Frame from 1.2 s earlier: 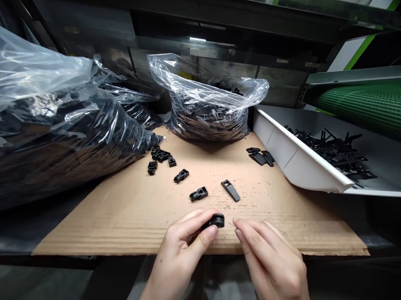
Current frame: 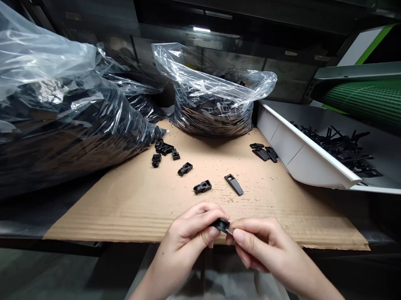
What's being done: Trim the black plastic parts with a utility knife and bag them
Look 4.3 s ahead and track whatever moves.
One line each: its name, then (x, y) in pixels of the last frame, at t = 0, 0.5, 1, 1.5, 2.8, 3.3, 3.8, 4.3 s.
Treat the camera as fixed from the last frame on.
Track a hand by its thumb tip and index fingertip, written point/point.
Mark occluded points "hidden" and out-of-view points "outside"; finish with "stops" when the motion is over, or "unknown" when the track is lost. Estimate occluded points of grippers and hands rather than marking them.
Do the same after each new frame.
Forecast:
utility knife: (231, 233) (240, 222) (237, 222) (235, 222) (229, 215) (246, 210) (253, 224) (261, 239)
black plastic buckle: (221, 225) (226, 225) (228, 228) (220, 215) (219, 210) (221, 212) hidden hidden
black plastic buckle: (202, 187) (202, 187) (202, 187) (202, 187) (202, 187) (202, 187) (202, 187) (210, 190)
left hand: (219, 226)/(233, 226) (216, 229)/(235, 223) (222, 231)/(240, 227) (223, 223)/(230, 211) (223, 220)/(229, 212) (227, 223)/(229, 207) unknown
right hand: (231, 233)/(238, 263) (243, 226)/(243, 250) (242, 243)/(244, 267) (241, 234)/(230, 227) (233, 226)/(223, 216) (236, 214)/(230, 205) unknown

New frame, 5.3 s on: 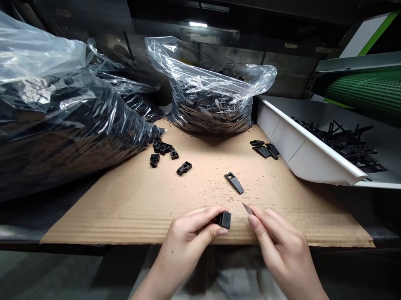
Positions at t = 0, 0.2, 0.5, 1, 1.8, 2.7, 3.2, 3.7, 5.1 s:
utility knife: (249, 211) (239, 221) (235, 220) (246, 216) (239, 213) (234, 222) (240, 242) (241, 227) (255, 188)
black plastic buckle: (222, 219) (223, 219) (224, 220) (225, 219) (223, 214) (222, 219) (223, 222) (229, 230) hidden
left hand: (222, 225)/(233, 215) (221, 223)/(233, 213) (221, 225)/(234, 214) (226, 225)/(236, 214) (223, 219)/(230, 209) (218, 221)/(228, 215) (219, 225)/(232, 222) (216, 231)/(237, 227) (213, 212)/(218, 202)
right hand: (252, 223)/(241, 212) (247, 224)/(238, 231) (240, 221)/(236, 237) (241, 218)/(240, 235) (246, 224)/(238, 214) (235, 227)/(232, 247) (235, 240)/(232, 263) (242, 227)/(251, 259) (243, 193)/(240, 185)

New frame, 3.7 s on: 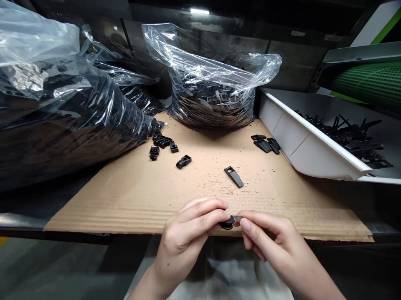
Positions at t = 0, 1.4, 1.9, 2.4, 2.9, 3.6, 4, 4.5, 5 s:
utility knife: (238, 219) (254, 182) (243, 197) (237, 200) (229, 204) (251, 205) (254, 213) (237, 225) (231, 206)
flat black plastic lever: (234, 177) (234, 178) (207, 188) (216, 194) (218, 200) (219, 209) (224, 212) (217, 205) (219, 203)
left hand: (214, 223)/(234, 220) (210, 205)/(216, 195) (206, 194)/(215, 177) (211, 201)/(218, 196) (214, 206)/(219, 210) (217, 213)/(224, 216) (215, 207)/(225, 209) (223, 202)/(229, 201) (217, 207)/(228, 204)
right hand: (240, 220)/(247, 251) (242, 187)/(239, 179) (249, 210)/(235, 191) (242, 209)/(231, 202) (235, 204)/(234, 218) (238, 205)/(231, 201) (235, 214)/(240, 230) (231, 235)/(225, 207) (237, 215)/(227, 211)

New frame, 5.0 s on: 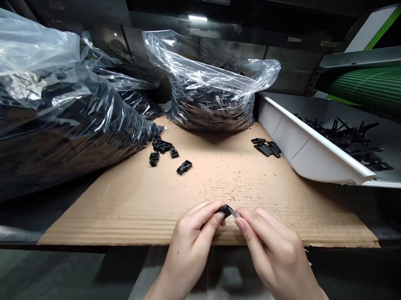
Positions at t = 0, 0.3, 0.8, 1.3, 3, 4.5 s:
utility knife: (235, 214) (244, 208) (238, 209) (236, 232) (246, 222) (252, 225)
flat black plastic lever: (224, 212) (226, 213) (226, 217) (222, 224) (224, 225) hidden
black plastic buckle: (184, 167) (184, 167) (184, 167) (184, 167) (184, 167) (225, 214)
left hand: (221, 215)/(232, 213) (222, 217)/(233, 215) (225, 218)/(235, 217) (219, 213)/(221, 239) (221, 217)/(230, 222) (225, 221)/(235, 213)
right hand: (242, 224)/(231, 219) (250, 217)/(240, 212) (246, 217)/(236, 220) (245, 240)/(233, 248) (241, 229)/(238, 245) (255, 237)/(242, 227)

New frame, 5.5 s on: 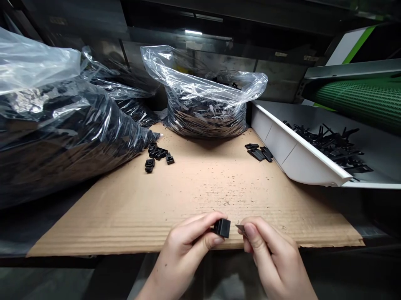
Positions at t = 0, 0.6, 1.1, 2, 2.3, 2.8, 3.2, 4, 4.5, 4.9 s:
utility knife: (242, 229) (222, 271) (250, 208) (231, 221) (228, 222) (226, 234) (259, 280) (239, 237) (241, 232) (239, 233)
black plastic buckle: (221, 227) (220, 218) (225, 237) (212, 222) (210, 223) (209, 232) (216, 236) (220, 238) (227, 238) (225, 239)
left hand: (219, 233)/(229, 222) (219, 226)/(228, 213) (223, 234)/(230, 227) (218, 223)/(220, 215) (217, 225)/(219, 215) (217, 233)/(220, 232) (222, 239)/(228, 232) (223, 239)/(230, 236) (219, 239)/(238, 239) (219, 238)/(238, 237)
right hand: (249, 230)/(243, 248) (233, 251)/(242, 282) (241, 211)/(239, 218) (236, 235)/(230, 225) (234, 234)/(225, 224) (225, 238)/(233, 267) (233, 259)/(237, 287) (240, 237)/(243, 268) (240, 232)/(250, 263) (239, 234)/(257, 269)

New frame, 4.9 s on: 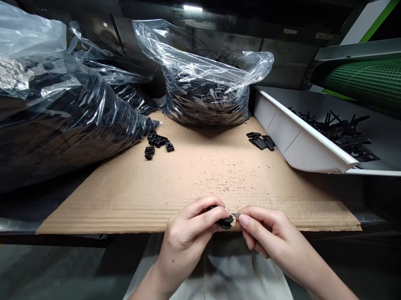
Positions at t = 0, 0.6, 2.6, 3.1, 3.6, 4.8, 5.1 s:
utility knife: (237, 216) (237, 221) hidden hidden (246, 191) (200, 171) (252, 163)
black plastic sprue with parts: hidden hidden hidden hidden (225, 165) (200, 187) (220, 178)
right hand: (237, 217)/(253, 249) (236, 220)/(241, 242) unknown

